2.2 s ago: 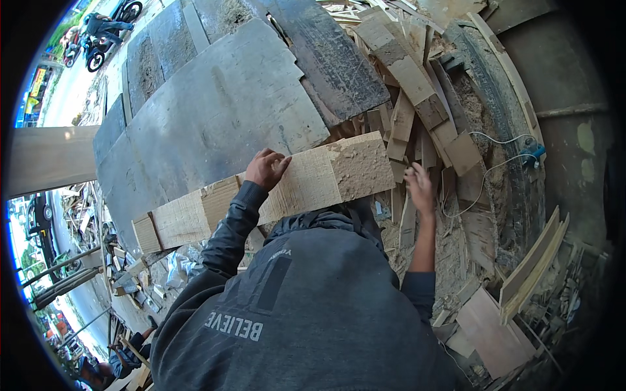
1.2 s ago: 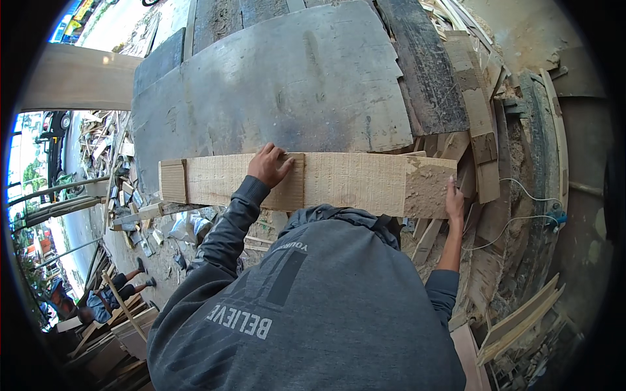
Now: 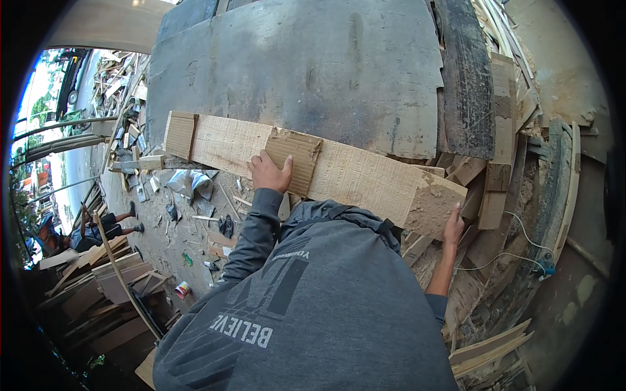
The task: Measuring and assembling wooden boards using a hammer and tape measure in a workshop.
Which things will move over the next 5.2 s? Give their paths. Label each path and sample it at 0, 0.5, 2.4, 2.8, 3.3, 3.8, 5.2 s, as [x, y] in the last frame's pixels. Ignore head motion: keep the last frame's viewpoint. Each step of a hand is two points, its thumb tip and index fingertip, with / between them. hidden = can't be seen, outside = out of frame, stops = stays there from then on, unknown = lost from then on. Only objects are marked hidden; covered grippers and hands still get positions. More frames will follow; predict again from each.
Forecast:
long wooden plank with three cardboard patches: [305, 165] [308, 165] [460, 315] [437, 344] [456, 336] [477, 344] [519, 329]
wooden plank with two torn brown patches: [573, 186] [573, 186] [573, 186] [573, 186] [573, 186] [573, 186] [550, 202]
left hand: [289, 157]/[262, 153] [269, 143]/[258, 154] [478, 367]/[484, 360] [452, 370]/[457, 363] [453, 390]/[452, 387] outside [493, 319]/[489, 315]
right hand: [457, 204]/[452, 206] [449, 209]/[457, 207] [363, 372]/[361, 370] [371, 381]/[366, 378] [407, 379]/[404, 371] [455, 379]/[453, 384] [551, 265]/[546, 263]

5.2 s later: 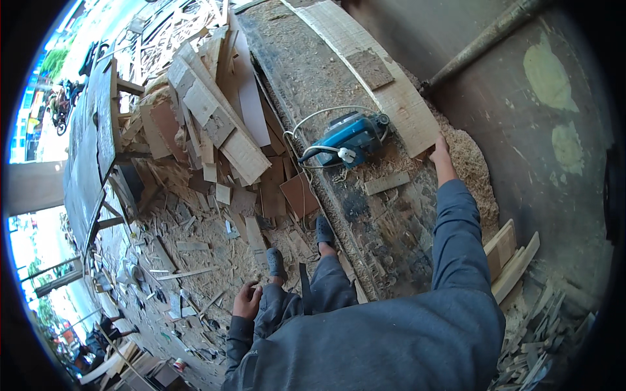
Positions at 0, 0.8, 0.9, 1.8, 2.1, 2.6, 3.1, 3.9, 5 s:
wooden plank with two torn brown patches: [367, 66] [238, 113] [226, 135] [187, 273] [177, 262] [120, 257] [84, 224] [67, 213] [75, 207]
left hand: [259, 288]/[257, 283] [243, 214]/[261, 208] [232, 234]/[249, 222] [160, 344]/[165, 333] [146, 332]/[150, 321] [114, 300]/[116, 290] [80, 260]/[84, 254] [78, 239]/[80, 244] [84, 239]/[90, 232]
right hand: [437, 129]/[433, 134] [279, 231]/[282, 231] [274, 256]/[278, 256] [259, 165]/[255, 161] [242, 160]/[243, 158] [179, 200]/[188, 193] [110, 188]/[123, 176] [89, 187]/[99, 183] [93, 182]/[103, 181]

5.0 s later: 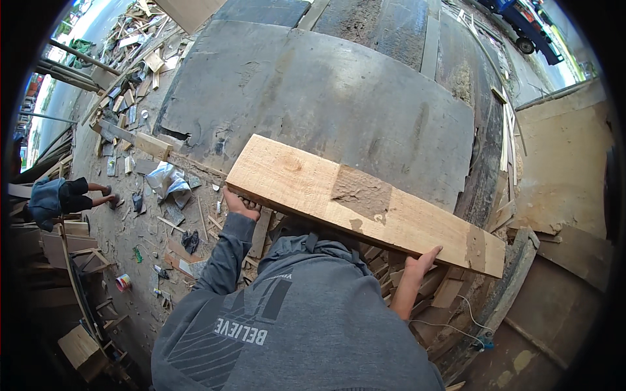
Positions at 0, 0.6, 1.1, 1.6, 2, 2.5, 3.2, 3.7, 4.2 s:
wooden plank with two torn brown patches: [364, 202] [360, 184] [359, 181] [370, 186] [375, 192] [377, 191] [327, 170] [307, 161] [303, 161]
left hand: [223, 184]/[246, 182] [213, 170]/[216, 165] [237, 161]/[233, 164] [240, 155]/[229, 162] [228, 140]/[217, 153] [230, 137]/[224, 143] [191, 135]/[188, 141] [176, 138]/[180, 136] [174, 131]/[175, 133]
right hand: [441, 244]/[432, 239] [420, 229]/[420, 233] [447, 243]/[448, 244] [475, 256]/[474, 257] [483, 254]/[493, 257] [488, 250]/[494, 249] [464, 236]/[476, 237] [453, 232]/[465, 232] [450, 228]/[463, 228]

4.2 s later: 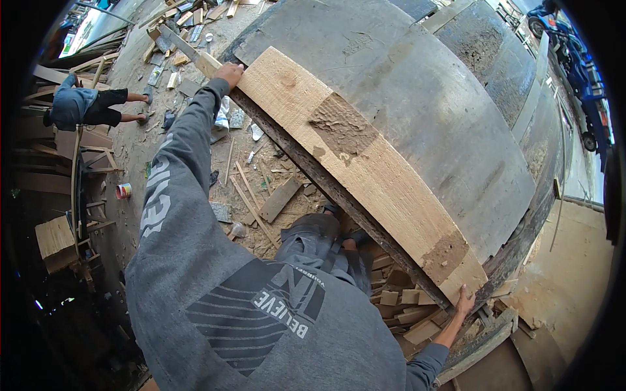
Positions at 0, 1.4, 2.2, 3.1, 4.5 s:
wooden plank with two torn brown patches: [373, 162] [390, 148] [368, 145] [359, 149] [401, 192]
left hand: [244, 68]/[242, 70] [347, 214]/[381, 183] [323, 186]/[339, 171] [340, 119]/[346, 90] [348, 206]/[381, 187]
right hand: [463, 284]/[472, 288] [458, 275]/[465, 281] [356, 191]/[378, 175] [332, 171]/[365, 152] [381, 239]/[423, 227]

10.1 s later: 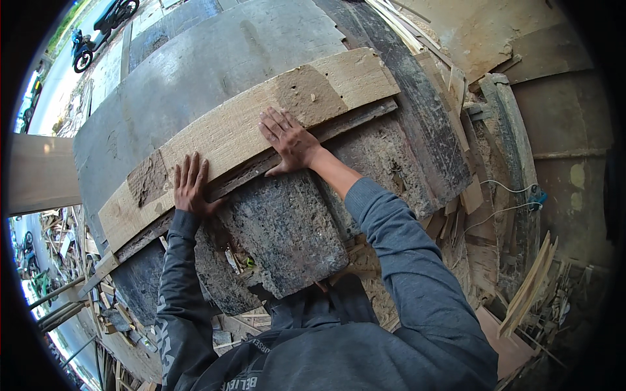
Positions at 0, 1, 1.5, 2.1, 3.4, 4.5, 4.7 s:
wooden plank with two torn brown patches: [230, 136] [241, 167] [289, 261] [301, 258] [303, 263] [294, 260] [285, 255]
small wooden offcut: hidden [374, 61] [374, 61] [374, 61] [375, 57] [344, 30] [344, 30]
right hand: [268, 174]/[262, 124] [287, 200]/[283, 152] [432, 265]/[439, 253] [435, 117]/[431, 101] [391, 80]/[379, 61] [475, 176]/[473, 180] [441, 216]/[439, 219]

